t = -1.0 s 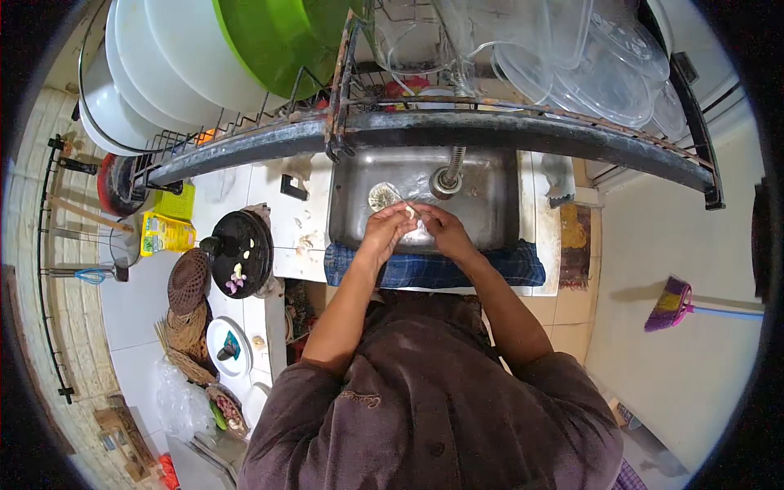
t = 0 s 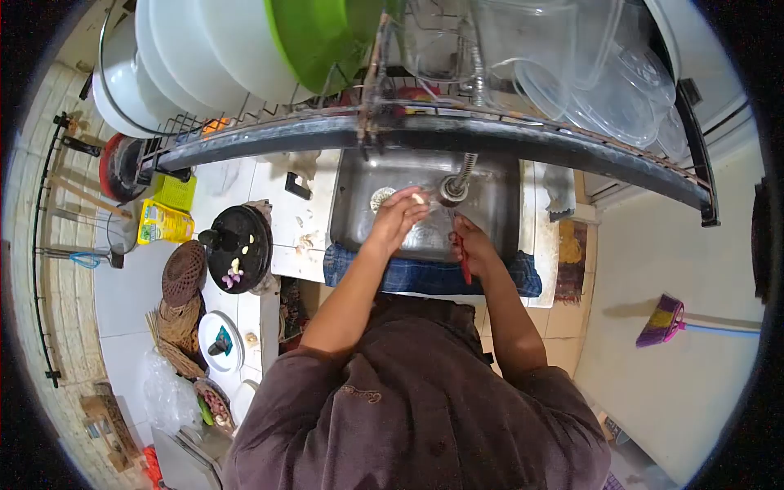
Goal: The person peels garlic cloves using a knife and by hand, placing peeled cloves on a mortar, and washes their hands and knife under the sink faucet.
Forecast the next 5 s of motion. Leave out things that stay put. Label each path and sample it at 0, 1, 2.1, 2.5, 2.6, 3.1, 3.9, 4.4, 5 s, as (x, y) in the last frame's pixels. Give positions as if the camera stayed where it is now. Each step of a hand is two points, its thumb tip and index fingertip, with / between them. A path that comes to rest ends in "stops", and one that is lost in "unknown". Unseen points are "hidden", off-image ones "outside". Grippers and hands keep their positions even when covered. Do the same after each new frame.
red-handled knife: (463, 255) (416, 228) (397, 234) (390, 237) (394, 233) (430, 227) (419, 217) (391, 227) hidden
peeled garlic clove: (418, 198) (370, 224) hidden hidden hidden hidden hidden hidden hidden
left hand: (413, 200)/(416, 192) (372, 228)/(371, 220) (246, 254)/(245, 251) (243, 257)/(240, 251) (254, 246)/(252, 240) (334, 257)/(334, 251) (382, 255)/(385, 251) (334, 266)/(339, 262) (318, 273)/(323, 268)
right hand: (456, 219)/(448, 218) (410, 233)/(411, 234) (389, 235)/(393, 233) (381, 234)/(380, 233) (388, 225)/(384, 226) (425, 219)/(423, 222) (421, 231)/(421, 219) (402, 234)/(400, 229) (375, 105)/(389, 87)

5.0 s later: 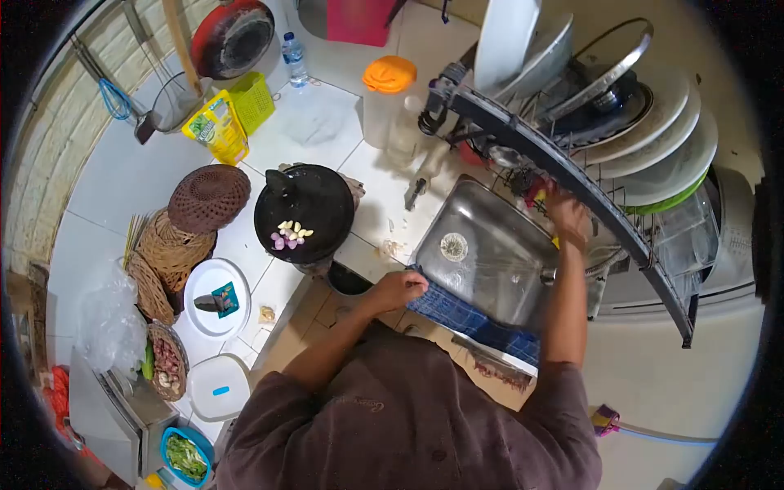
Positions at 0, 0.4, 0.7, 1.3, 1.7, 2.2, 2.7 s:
left hand: (424, 289)/(424, 286) (415, 285)/(415, 282) (422, 286)/(421, 283) (452, 302)/(451, 298) (450, 305)/(449, 303) (438, 309)/(437, 306) (398, 309)/(397, 307)
right hand: (548, 189)/(559, 182) (547, 166)/(555, 163) (527, 204)/(524, 202) (579, 254)/(575, 251) (606, 245)/(601, 233) (519, 280)/(520, 279) (493, 274)/(492, 272)

